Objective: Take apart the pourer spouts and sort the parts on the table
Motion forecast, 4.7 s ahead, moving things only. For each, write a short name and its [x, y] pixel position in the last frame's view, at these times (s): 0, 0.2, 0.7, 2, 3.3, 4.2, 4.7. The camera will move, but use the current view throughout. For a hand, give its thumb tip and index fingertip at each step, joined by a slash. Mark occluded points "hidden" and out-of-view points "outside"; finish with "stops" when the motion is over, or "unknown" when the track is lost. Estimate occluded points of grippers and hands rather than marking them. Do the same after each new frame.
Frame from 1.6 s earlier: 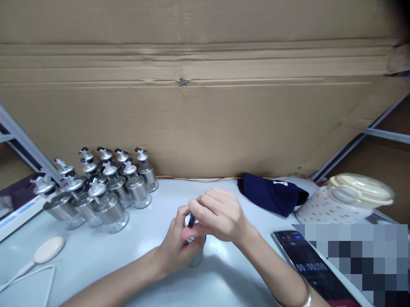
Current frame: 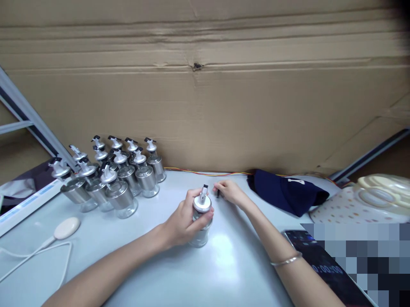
glass bottle with steel sleeve: [201, 229] [202, 228] [200, 229] [200, 227] [197, 235] [201, 245] [205, 248]
silver pourer spout: [202, 201] [204, 201] [201, 200] [201, 199] [199, 207] [204, 218] [208, 219]
left hand: [210, 212]/[207, 196] [210, 212]/[206, 195] [207, 212]/[205, 195] [204, 209]/[203, 187] [201, 214]/[204, 211] [211, 231]/[212, 220] [216, 239]/[213, 232]
right hand: [211, 181]/[213, 190] [214, 185]/[215, 181] [213, 185]/[214, 181] [206, 173]/[197, 192] [200, 184]/[206, 201] [206, 202]/[228, 218] [201, 204]/[215, 216]

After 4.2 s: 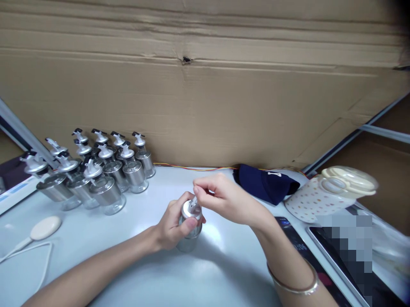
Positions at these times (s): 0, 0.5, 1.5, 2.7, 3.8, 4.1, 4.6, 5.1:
glass bottle with steel sleeve: [188, 235] [191, 237] [191, 222] [129, 194] stops
silver pourer spout: [191, 208] [194, 209] [200, 180] [200, 177] [194, 211] [195, 211] [189, 206] [189, 205]
black rubber stopper: hidden hidden [199, 184] [200, 179] [188, 216] [189, 216] hidden hidden
left hand: [197, 219]/[199, 211] [201, 226]/[199, 222] [198, 223]/[196, 217] [123, 177]/[137, 178] [200, 211]/[194, 221] [203, 216]/[196, 217] [195, 206]/[189, 212] [194, 205]/[190, 212]
right hand: [193, 193]/[212, 206] [188, 195]/[201, 205] [206, 164]/[206, 180] [197, 166]/[205, 178] [198, 201]/[204, 216] [199, 199]/[207, 215] [218, 186]/[220, 195] [214, 193]/[212, 198]

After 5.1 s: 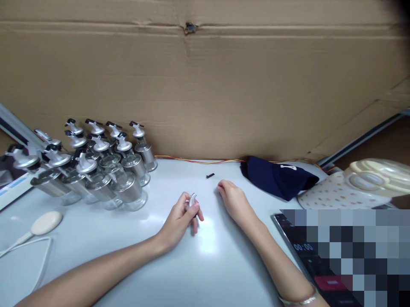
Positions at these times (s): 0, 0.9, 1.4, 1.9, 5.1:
silver pourer spout: [192, 201] [196, 207] [197, 205] [193, 200] [181, 209]
black rubber stopper: hidden [192, 207] [192, 203] [190, 200] [180, 176]
left hand: [198, 201]/[194, 209] [204, 212]/[195, 199] [192, 202]/[195, 203] [189, 190]/[181, 205] [75, 157]/[68, 144]
right hand: [219, 187]/[217, 192] [198, 199]/[204, 208] [199, 199]/[201, 212] [197, 201]/[195, 210] [194, 210]/[187, 211]

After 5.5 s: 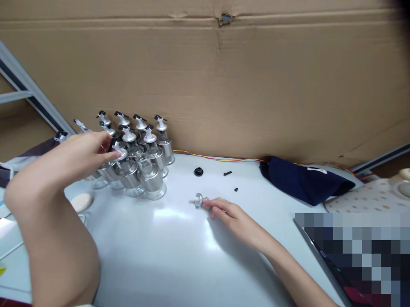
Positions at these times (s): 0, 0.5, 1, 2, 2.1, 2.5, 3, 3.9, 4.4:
glass bottle with steel sleeve: [130, 176] [155, 206] [198, 258] [249, 240] [245, 239] [241, 241] [241, 237] [252, 233] hidden
silver pourer spout: [120, 153] [147, 185] [200, 248] [258, 223] [254, 219] [259, 225] [260, 227] [275, 196] [267, 188]
black spout lever: [116, 142] [147, 176] [202, 236] [266, 215] [261, 211] [269, 223] [276, 222] [270, 180] hidden
right hand: [212, 208]/[201, 207] [217, 202]/[207, 199] [232, 199]/[216, 199] [270, 229]/[244, 210] [263, 225]/[242, 211] [266, 228]/[247, 218] [278, 230]/[256, 219] [277, 177]/[264, 190] [262, 177]/[263, 187]

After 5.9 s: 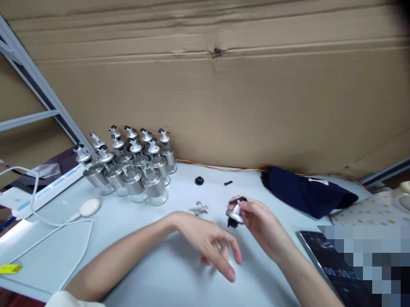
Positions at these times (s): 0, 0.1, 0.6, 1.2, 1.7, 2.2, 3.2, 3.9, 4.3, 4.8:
silver pourer spout: [235, 215] [231, 226] [229, 224] [222, 230] [220, 229] [220, 222] [218, 223] [228, 236] [228, 227] [227, 224]
black spout lever: [238, 200] [229, 212] [225, 217] [227, 225] [232, 224] [230, 215] hidden [239, 207] [245, 188] [234, 187]
small black spout tip cap: hidden hidden hidden hidden hidden hidden hidden [227, 219] [232, 215] [227, 209]
left hand: [232, 297]/[236, 270] [238, 281]/[248, 266] [240, 253]/[233, 249] [230, 257]/[223, 248] [228, 254]/[221, 256] [232, 241]/[221, 248] [227, 236]/[223, 246] [242, 258]/[233, 251] [242, 247]/[230, 227] [245, 239]/[227, 224]
right hand: [236, 202]/[232, 209] [228, 215]/[226, 225] [222, 225]/[221, 226] [228, 231]/[225, 230] [226, 221]/[239, 231] [224, 212]/[231, 219] [223, 213]/[221, 218] [239, 198]/[233, 211] [244, 186]/[244, 185] [237, 180]/[233, 186]

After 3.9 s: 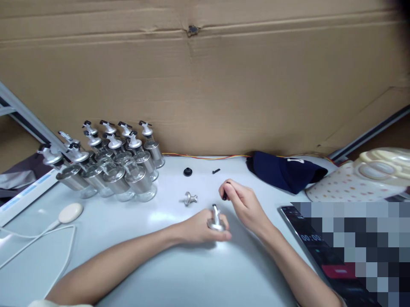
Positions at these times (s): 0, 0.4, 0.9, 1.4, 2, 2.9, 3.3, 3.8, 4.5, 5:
silver pourer spout: [217, 222] [216, 213] [215, 211] [214, 201] [215, 205] [214, 212] [217, 209] stops
black spout lever: [225, 193] [231, 175] [221, 175] [218, 172] stops
small black spout tip cap: [215, 206] [219, 201] [215, 197] [220, 193] [215, 193] hidden hidden [233, 187] [227, 188] [228, 191]
left hand: [230, 241]/[222, 235] [230, 230]/[218, 213] [232, 222]/[215, 211] [225, 209]/[219, 205] [226, 214]/[220, 214] [216, 201]/[221, 218] [221, 204]/[223, 213] [221, 203]/[222, 213] [221, 202]/[222, 213] [220, 202]/[220, 210]
right hand: [225, 184]/[220, 197] [230, 173]/[230, 172] [224, 168]/[221, 174] [221, 173]/[217, 184] [213, 190]/[210, 199] [214, 192]/[225, 212] [236, 177]/[238, 184] [235, 187]/[230, 190] [231, 186]/[220, 188] [231, 187]/[223, 189]

